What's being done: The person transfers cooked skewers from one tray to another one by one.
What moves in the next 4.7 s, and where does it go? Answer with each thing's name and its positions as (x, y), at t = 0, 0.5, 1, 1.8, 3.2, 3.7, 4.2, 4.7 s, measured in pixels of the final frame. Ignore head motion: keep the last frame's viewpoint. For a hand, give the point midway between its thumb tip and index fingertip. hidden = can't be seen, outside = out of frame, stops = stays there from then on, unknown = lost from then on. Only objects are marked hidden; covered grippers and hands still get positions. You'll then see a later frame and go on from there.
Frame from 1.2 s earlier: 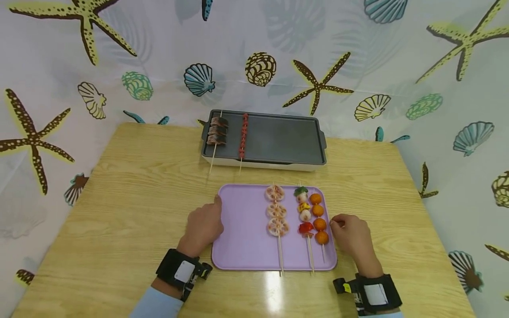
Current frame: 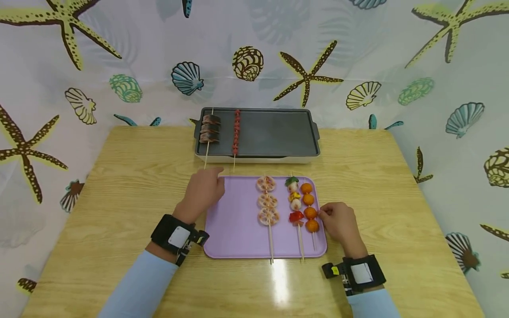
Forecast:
thin skewer of small red meat pieces: (236, 134) (238, 134) (240, 135) (249, 192) (245, 208) stops
left hand: (225, 175) (241, 161) (243, 161) (251, 226) (247, 243) (249, 244) (248, 243) (209, 173)

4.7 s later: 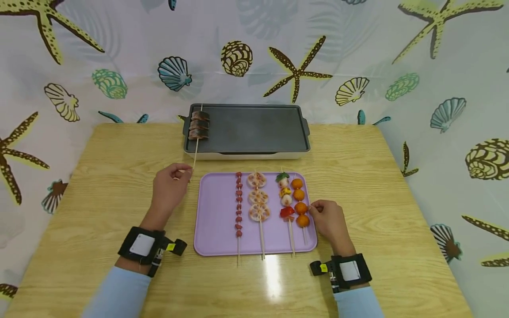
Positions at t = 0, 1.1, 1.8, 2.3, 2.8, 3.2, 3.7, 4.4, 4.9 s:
skewer of dark-skinned fish chunks: (199, 126) (200, 126) (205, 128) (202, 141) (216, 170) (222, 192) stops
left hand: (199, 171) (204, 156) (207, 162) (207, 191) (216, 220) (223, 235) (220, 235) (221, 230) (218, 225)

